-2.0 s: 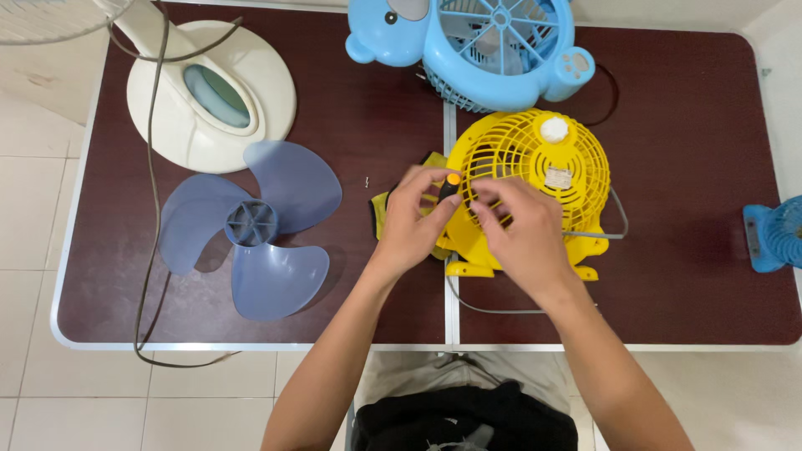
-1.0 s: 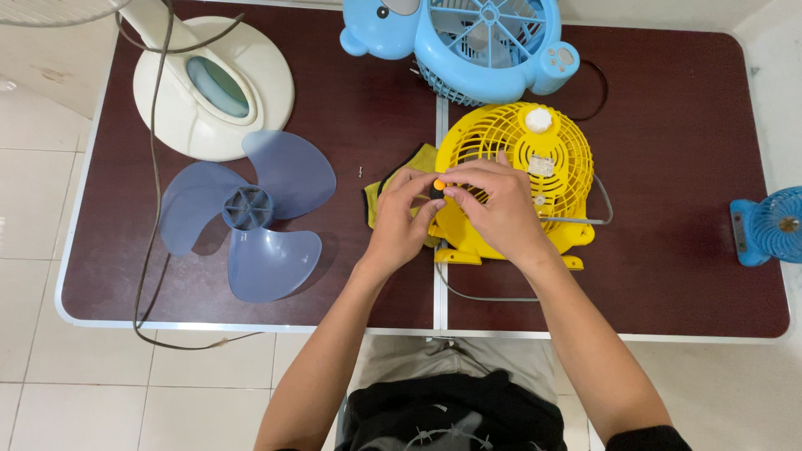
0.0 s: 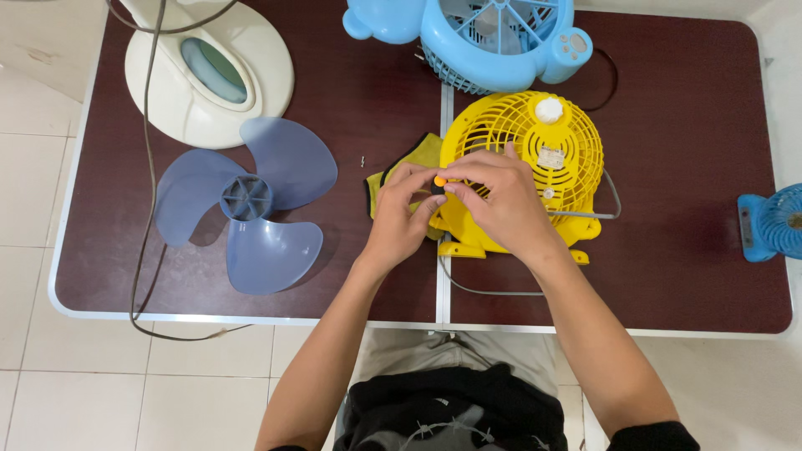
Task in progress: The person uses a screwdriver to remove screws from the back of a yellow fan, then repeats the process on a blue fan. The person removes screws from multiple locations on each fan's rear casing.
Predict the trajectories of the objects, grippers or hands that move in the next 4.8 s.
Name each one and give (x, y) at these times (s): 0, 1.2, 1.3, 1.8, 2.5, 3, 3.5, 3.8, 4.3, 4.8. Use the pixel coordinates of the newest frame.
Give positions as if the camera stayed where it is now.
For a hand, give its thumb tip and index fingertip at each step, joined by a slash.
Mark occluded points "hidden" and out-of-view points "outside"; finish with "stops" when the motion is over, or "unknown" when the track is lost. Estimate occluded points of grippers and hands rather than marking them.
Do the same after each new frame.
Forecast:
right hand: (449, 187)/(442, 179) (452, 190)/(441, 177) (450, 189)/(445, 178) (441, 190)/(459, 178) (444, 196)/(460, 184) (449, 195)/(453, 183) stops

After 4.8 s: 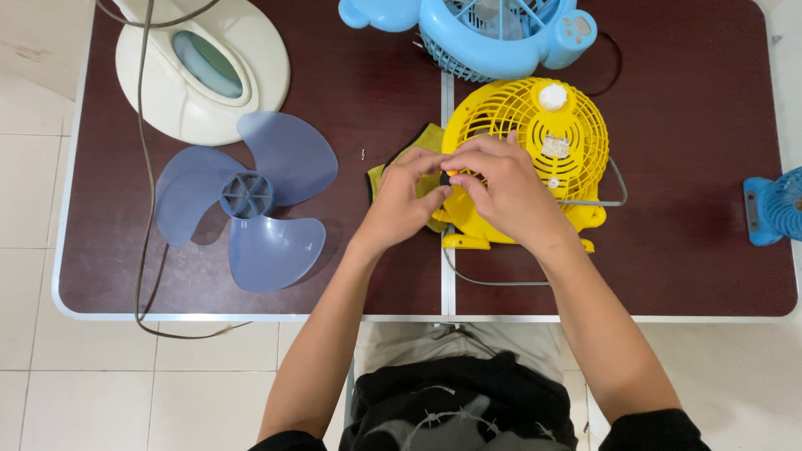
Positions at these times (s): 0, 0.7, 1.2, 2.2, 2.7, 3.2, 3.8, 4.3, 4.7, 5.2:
left hand: (447, 192)/(453, 162) (449, 192)/(450, 170) (462, 194)/(442, 169) (460, 196)/(443, 166) (453, 190)/(443, 173) (460, 187)/(440, 169) (447, 192)/(447, 174) (454, 181)/(435, 174) (454, 187)/(443, 174) (458, 185)/(440, 168)
right hand: (456, 180)/(449, 171) (452, 188)/(457, 174) (462, 184)/(458, 178) (453, 185)/(452, 178) (450, 187)/(457, 180) (451, 181)/(445, 176) (444, 187)/(459, 185) (446, 183)/(455, 174) (452, 184)/(460, 178) (450, 185)/(462, 180)

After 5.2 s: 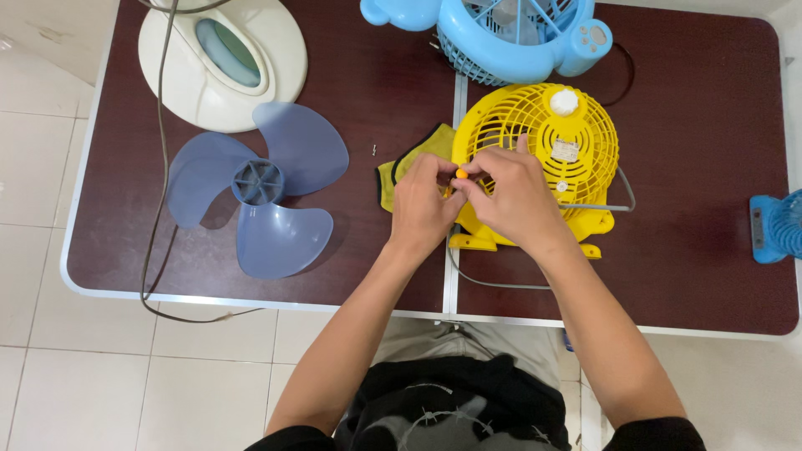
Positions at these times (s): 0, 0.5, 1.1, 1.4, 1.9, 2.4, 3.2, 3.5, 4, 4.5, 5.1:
black and orange screwdriver: (460, 177) (460, 179) (455, 182) (457, 184) (461, 182) (465, 176) (370, 146) (358, 147) (355, 147) (366, 144) (492, 135)
small metal screw: (373, 153) (373, 153) (373, 153) (373, 153) (373, 153) (373, 153) hidden hidden hidden hidden (540, 144)
left hand: (467, 185)/(450, 167) (457, 189)/(458, 172) (468, 184)/(444, 172) (469, 186)/(450, 177) (457, 189)/(460, 172) (459, 190)/(466, 170) (377, 152)/(371, 139) (366, 150)/(361, 146) (363, 152)/(361, 147) (378, 147)/(375, 140) (509, 137)/(510, 122)
right hand: (460, 184)/(471, 179) (453, 186)/(473, 180) (468, 183)/(457, 175) (469, 186)/(463, 178) (454, 191)/(469, 184) (454, 182)/(474, 179) (411, 158)/(408, 149) (383, 165)/(384, 156) (371, 158)/(383, 158) (397, 147)/(398, 139) (546, 153)/(544, 143)

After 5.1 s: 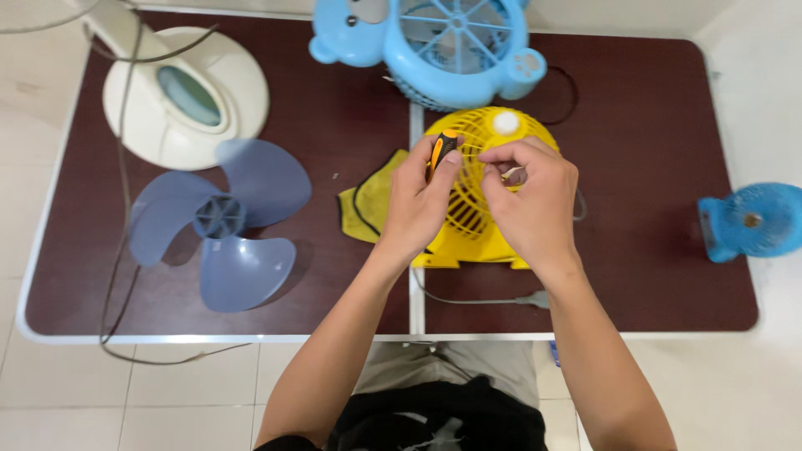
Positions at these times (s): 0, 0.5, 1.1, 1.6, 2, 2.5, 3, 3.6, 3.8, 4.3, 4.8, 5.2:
black and orange screwdriver: (441, 153) (607, 176) (606, 209) (599, 207) (597, 209) (594, 217) (594, 219) (607, 218) stops
small metal screw: (479, 157) (626, 196) hidden hidden hidden hidden hidden hidden hidden hidden hidden hidden
left hand: (455, 154)/(456, 141) (620, 192)/(621, 159) (623, 221)/(636, 194) (615, 214)/(631, 189) (615, 218)/(629, 194) (609, 222)/(625, 203) (607, 223)/(627, 206) (604, 219)/(646, 213) (608, 221)/(643, 209) (631, 221)/(616, 202) (635, 223)/(636, 198) (617, 209)/(634, 210)
right hand: (489, 165)/(486, 157) (623, 206)/(623, 198) (590, 237)/(591, 232) (577, 235)/(578, 229) (573, 234)/(578, 229) (572, 236)/(577, 231) (574, 237)/(577, 232) (600, 233)/(605, 214) (598, 229)/(596, 210) (588, 224)/(600, 217) (592, 221)/(600, 214) (600, 226)/(606, 202)

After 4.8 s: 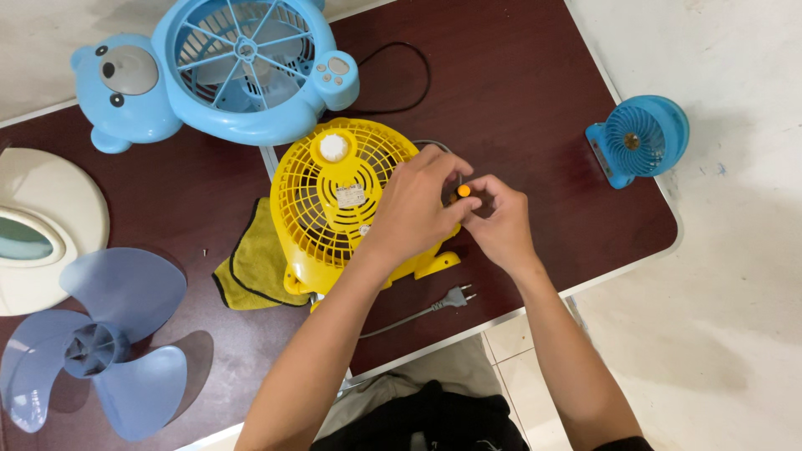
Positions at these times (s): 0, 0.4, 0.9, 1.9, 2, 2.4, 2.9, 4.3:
left hand: (472, 203)/(463, 177) (451, 195)/(467, 190) (474, 209)/(461, 185) (466, 199)/(456, 187) (457, 198)/(465, 186) (445, 205)/(478, 195) (464, 197)/(468, 185) (474, 201)/(459, 189)
right hand: (455, 201)/(460, 190) (458, 207)/(456, 179) (455, 203)/(464, 193) (450, 208)/(459, 189) (454, 209)/(452, 189) (460, 208)/(454, 193) (455, 208)/(459, 192) (459, 210)/(452, 208)

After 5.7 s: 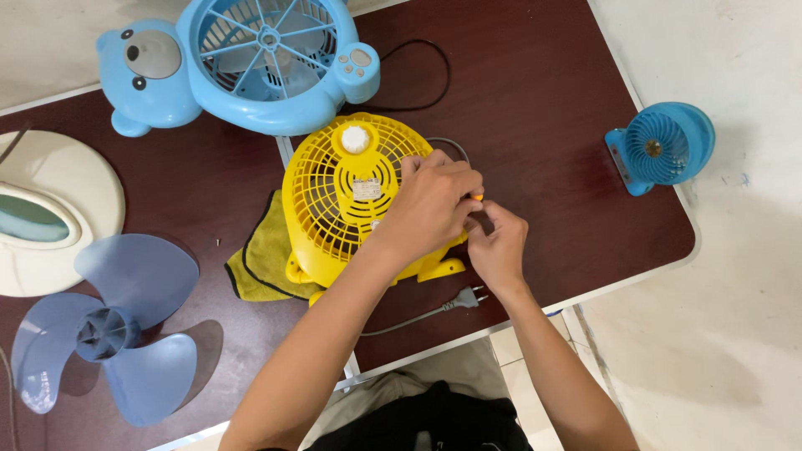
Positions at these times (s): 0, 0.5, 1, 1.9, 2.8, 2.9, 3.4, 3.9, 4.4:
black and orange screwdriver: (476, 198) (444, 175) (299, 166) (348, 235) (333, 229) (333, 234) (241, 240) (207, 250) (226, 249)
yellow fan: (366, 198) (366, 198) (370, 218) (420, 210) (407, 204) (403, 201) stops
left hand: (475, 206)/(472, 202) (465, 184)/(454, 155) (330, 164)/(313, 133) (371, 246)/(360, 223) (380, 256)/(335, 182) (379, 259)/(332, 187) (260, 240)/(253, 230) (211, 253)/(203, 253) (221, 257)/(219, 256)
right hand: (468, 214)/(467, 208) (456, 202)/(461, 186) (345, 268)/(375, 182) (486, 228)/(432, 164) (400, 208)/(409, 160) (397, 205)/(401, 159) (311, 219)/(299, 204) (236, 253)/(225, 247) (237, 255)/(229, 244)

